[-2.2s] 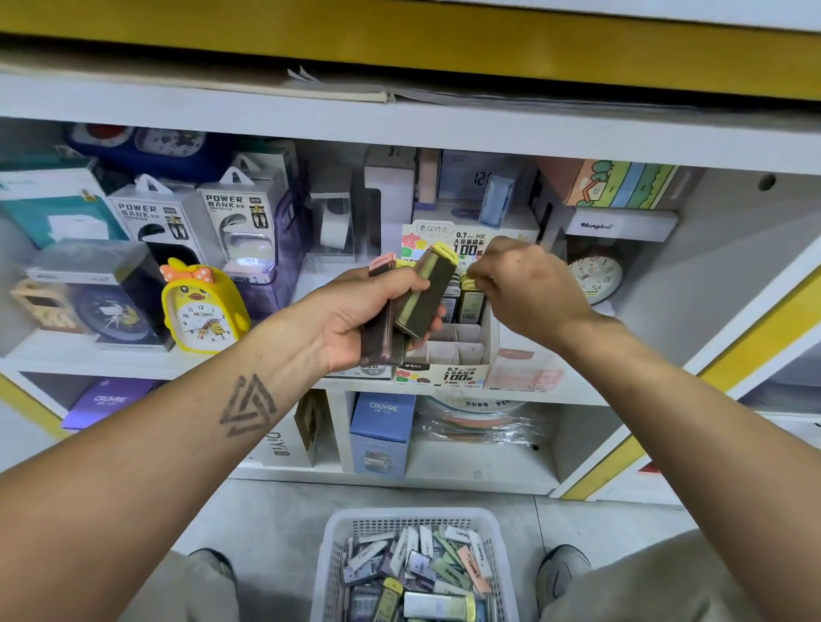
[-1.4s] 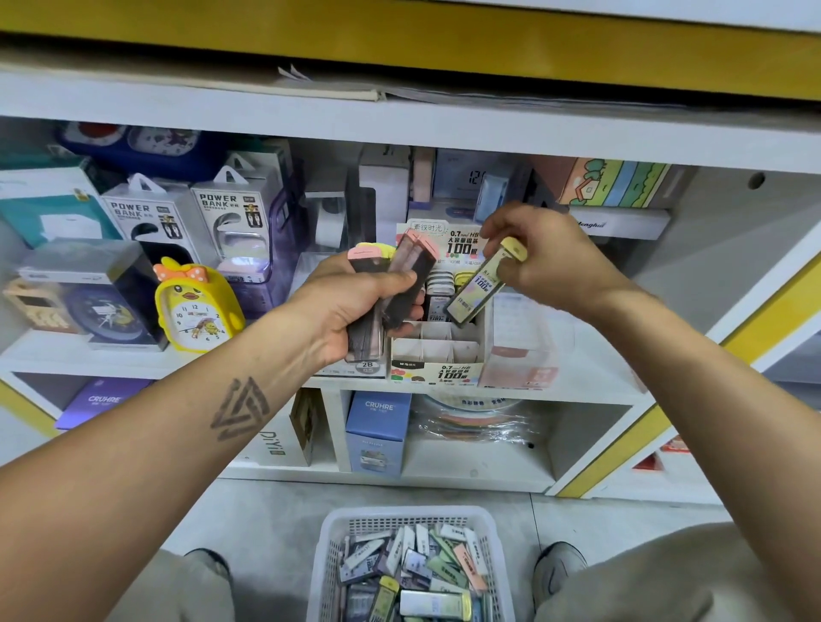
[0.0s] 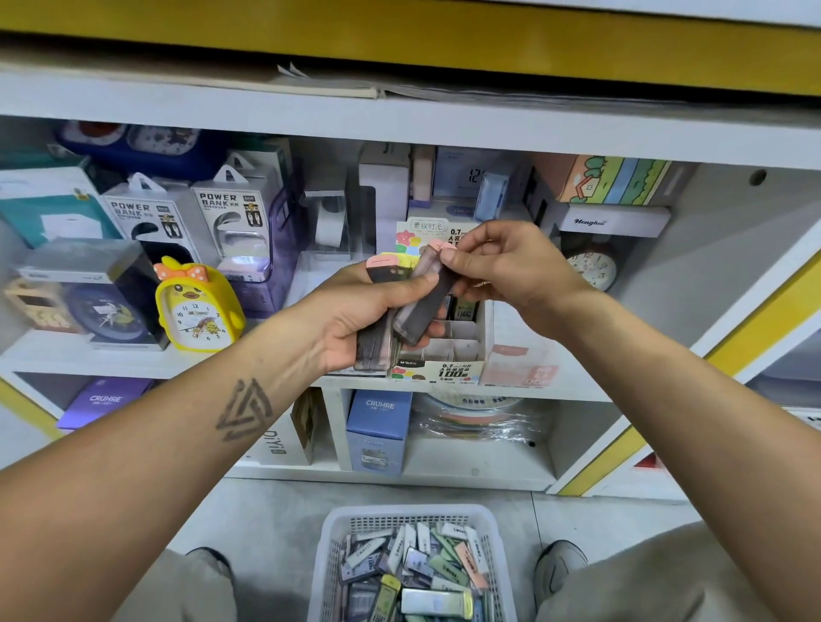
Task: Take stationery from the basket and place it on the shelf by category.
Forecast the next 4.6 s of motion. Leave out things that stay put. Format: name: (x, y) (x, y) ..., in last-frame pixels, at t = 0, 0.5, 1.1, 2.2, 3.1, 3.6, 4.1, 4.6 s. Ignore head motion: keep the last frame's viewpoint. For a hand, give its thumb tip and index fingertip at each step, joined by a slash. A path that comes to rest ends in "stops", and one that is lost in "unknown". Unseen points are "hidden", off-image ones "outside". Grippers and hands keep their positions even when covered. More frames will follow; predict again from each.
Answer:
pink-capped pencil lead case: (425, 294) (438, 284) (414, 289) (405, 304) hidden hidden hidden hidden
pink-capped pencil lead case: hidden (393, 278) (366, 276) (400, 249) (399, 315) stops
yellow-capped pencil lead case: hidden hidden hidden hidden (381, 289) (427, 281) (473, 283) (464, 299)
yellow-capped pencil lead case: hidden hidden hidden hidden (367, 312) (370, 302) (379, 312) (406, 310)
pink-capped pencil lead case: (376, 317) (341, 288) (321, 284) (317, 293) (335, 300) (338, 296) (353, 305) (367, 311)
left hand: (439, 282)/(437, 288) (386, 270)/(375, 255) (364, 264)/(350, 249) (352, 274)/(351, 266) (376, 298)/(375, 272) (376, 289)/(376, 275) (380, 310)/(410, 303) (409, 312)/(423, 300)
right hand: (444, 260)/(456, 257) (451, 252)/(457, 252) (415, 266)/(429, 274) (445, 255)/(435, 245) (423, 278)/(408, 274) (447, 279)/(438, 259) (483, 261)/(474, 244) (467, 267)/(458, 267)

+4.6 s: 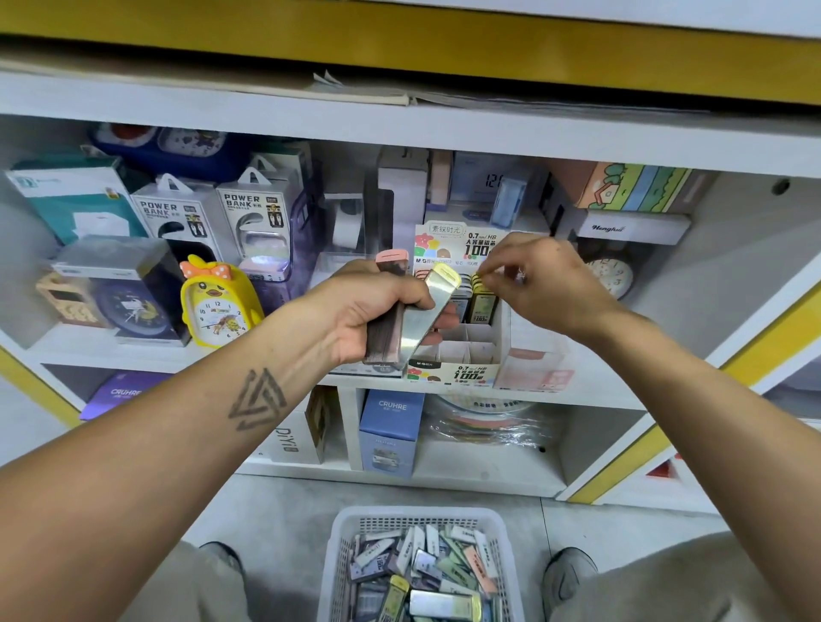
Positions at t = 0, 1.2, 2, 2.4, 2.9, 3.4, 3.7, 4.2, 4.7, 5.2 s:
yellow-capped pencil lead case: (425, 312) (500, 291) (484, 317) (484, 317) (484, 317) (484, 317) (484, 317) hidden hidden hidden
pink-capped pencil lead case: (386, 312) (392, 311) (434, 318) (458, 290) (428, 315) (425, 319) (425, 319) hidden hidden hidden
yellow-capped pencil lead case: (393, 599) (393, 599) (393, 599) (393, 599) (393, 599) (393, 599) (393, 599) (393, 599) (394, 594) (369, 579)
yellow-capped pencil lead case: (444, 605) (444, 605) (444, 605) (444, 605) (444, 605) (444, 605) (444, 605) (444, 605) (426, 591) (429, 548)
left hand: (429, 313)/(442, 302) (456, 289)/(438, 294) (453, 295)/(470, 301) (386, 269)/(418, 262) (377, 299)/(429, 281) (388, 446)/(393, 451) (389, 564)/(379, 550) outside/(379, 541) outside/(381, 574) (385, 592)/(387, 588)
right hand: (486, 271)/(477, 270) (497, 275)/(498, 256) (468, 295)/(450, 269) (470, 265)/(465, 249) (430, 299)/(428, 297) (447, 475)/(430, 479) (470, 577)/(464, 565) outside/(452, 568) (430, 612)/(451, 591) (427, 565)/(433, 563)

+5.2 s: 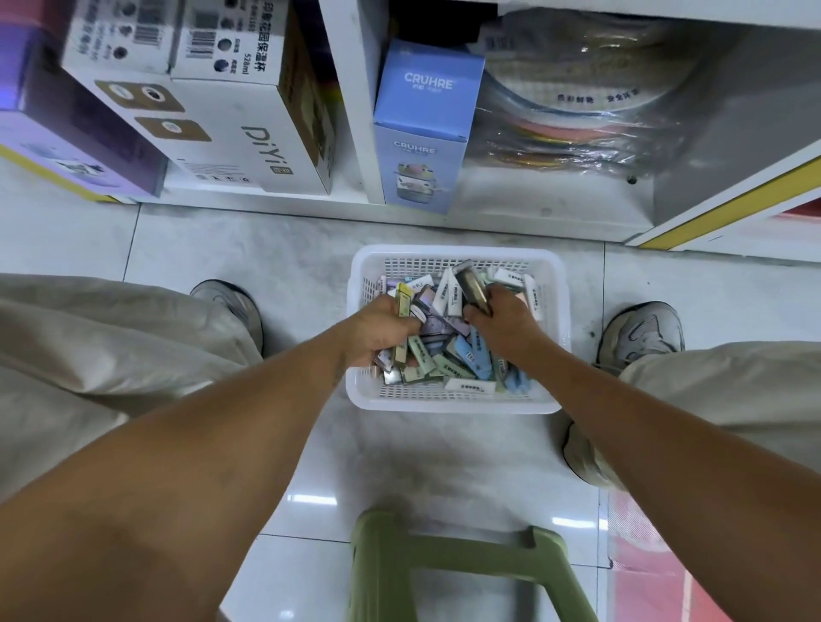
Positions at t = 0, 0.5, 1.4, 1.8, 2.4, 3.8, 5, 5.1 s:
yellow-capped pencil lead case: (403, 318) (429, 324) (414, 323) (414, 328) (416, 320) hidden hidden hidden
yellow-capped pencil lead case: (473, 290) (453, 322) (448, 310) (464, 305) (465, 312) outside hidden hidden
left hand: (419, 330)/(421, 326) (467, 305)/(459, 318) (456, 301)/(446, 305) (452, 316)/(447, 316) (465, 313)/(452, 309) outside unknown
right hand: (467, 307)/(474, 305) (437, 324)/(427, 325) (445, 307)/(446, 313) (466, 300)/(459, 310) (462, 306)/(458, 319) unknown

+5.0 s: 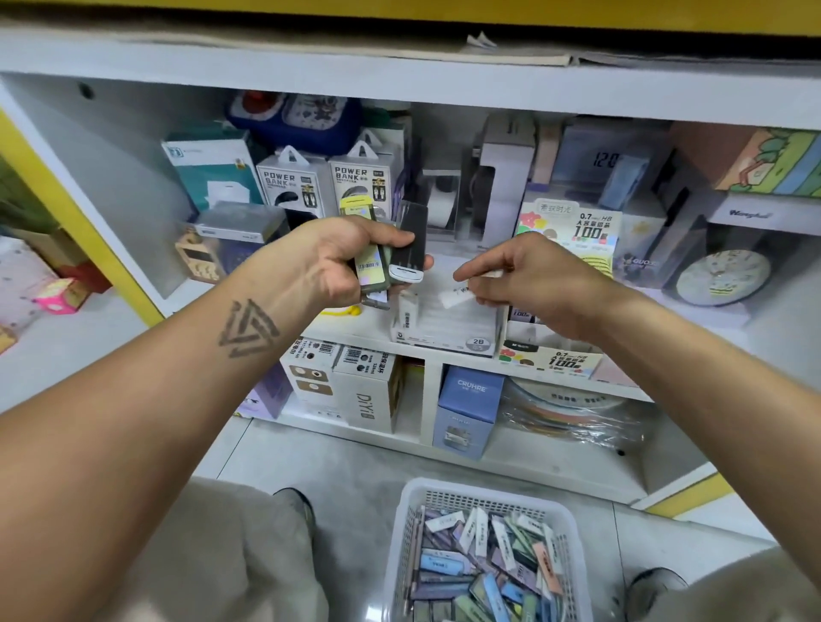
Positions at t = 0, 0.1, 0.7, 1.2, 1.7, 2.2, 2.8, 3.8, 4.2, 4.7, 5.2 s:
yellow-capped pencil lead case: (364, 246) (356, 246) (329, 248) (342, 253) (410, 252) (441, 258) (454, 269) (470, 273) (427, 265) (368, 255) (357, 248)
white-capped pencil lead case: (409, 242) (398, 242) (366, 246) (382, 252) (518, 208) (583, 279) (571, 299) (557, 294) stops
white eraser: (457, 296) (458, 291) (417, 279) (409, 288) hidden hidden hidden hidden hidden hidden hidden
green eraser: hidden hidden hidden hidden (438, 266) (469, 275) (482, 286) (511, 296) (496, 262) (453, 289) (430, 314)
green eraser: hidden hidden hidden hidden hidden hidden hidden (498, 298) (453, 288) (389, 272) (386, 259)
left hand: (410, 249)/(414, 247) (401, 249)/(406, 246) (372, 254)/(380, 247) (392, 259)/(399, 255) (457, 245)/(455, 250) (489, 261)/(486, 261) (503, 274)/(500, 274) (518, 283)/(535, 286) (471, 277)/(474, 274) (411, 256)/(408, 259) (394, 261)/(398, 251)
right hand: (466, 287)/(459, 276) (456, 292)/(455, 266) (436, 271)/(428, 266) (425, 252)/(413, 253) (517, 222)/(513, 219) (602, 268)/(580, 238) (575, 279)/(563, 260) (519, 260)/(513, 261) (513, 234)/(508, 237) (462, 281)/(456, 263) (440, 293)/(439, 289)

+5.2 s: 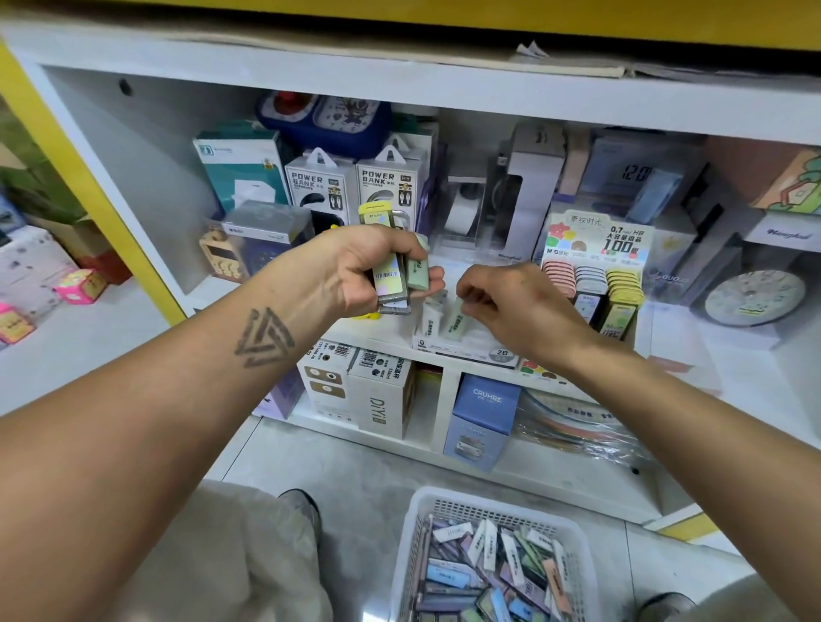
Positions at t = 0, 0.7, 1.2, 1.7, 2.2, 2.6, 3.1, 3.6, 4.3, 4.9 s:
yellow-capped pencil lead case: (385, 253) (417, 266) (399, 259) (396, 257) (397, 261) (397, 261) (400, 263) (407, 269) (404, 277) (395, 270)
green eraser: (417, 265) (464, 286) (471, 292) (467, 303) (466, 302) (463, 303) (459, 309) stops
white eraser: hidden hidden hidden (436, 243) (444, 249) (444, 249) (448, 251) (461, 275) (480, 279) (444, 284)
left hand: (422, 267)/(426, 257) (468, 287)/(472, 273) (435, 273)/(435, 265) (430, 272)/(436, 264) (435, 269)/(437, 265) (437, 270)/(439, 268) (441, 272)/(442, 270) (449, 280)/(453, 281) (413, 263)/(427, 264) (392, 269)/(411, 267)
right hand: (466, 302)/(465, 297) (467, 255)/(460, 261) (491, 283)/(484, 272) (481, 294)/(480, 291) (480, 296)/(480, 292) (477, 298)/(476, 296) (485, 308)/(454, 299) (487, 257)/(483, 256) (501, 259)/(493, 252) (461, 276)/(455, 276)

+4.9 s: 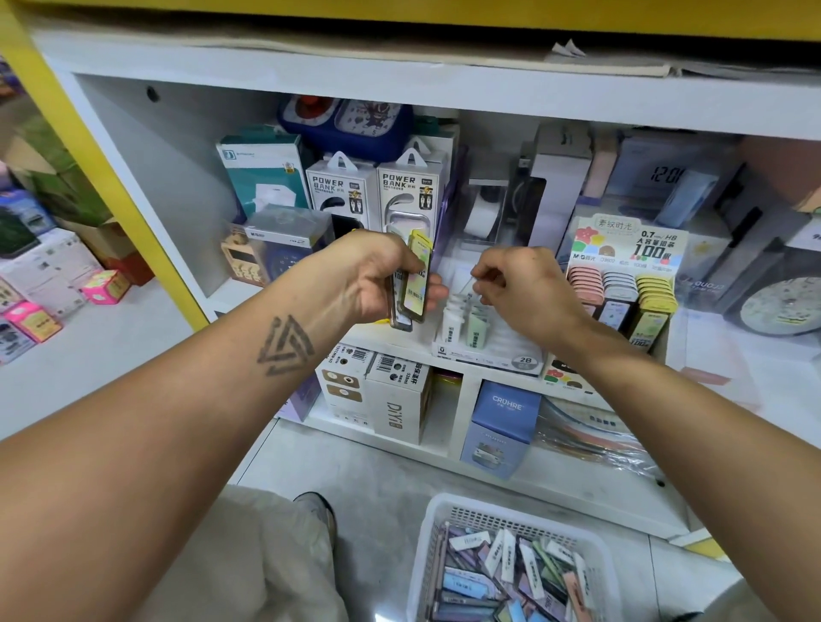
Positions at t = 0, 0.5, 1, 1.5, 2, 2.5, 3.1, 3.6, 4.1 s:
yellow-capped pencil lead case: (416, 274) (416, 274) (500, 280) (664, 307) (654, 331) (651, 337) (651, 337) (651, 337) hidden
white-capped pencil lead case: (400, 301) (401, 302) (455, 281) (524, 302) (568, 314) (624, 290) (593, 319) (601, 306) hidden
left hand: (414, 274)/(433, 272) (415, 274)/(429, 272) (489, 283)/(501, 269) (567, 274)/(590, 290) (616, 303)/(635, 293) (584, 297)/(607, 267) (556, 322)/(583, 303) (483, 550)/(470, 527) outside/(475, 575)
right hand: (484, 281)/(477, 281) (479, 288)/(456, 284) (511, 246)/(512, 252) (685, 281)/(688, 262) (689, 290)/(666, 279) (683, 274)/(687, 253) (669, 308)/(634, 308) (555, 584)/(554, 584) outside/(545, 594)

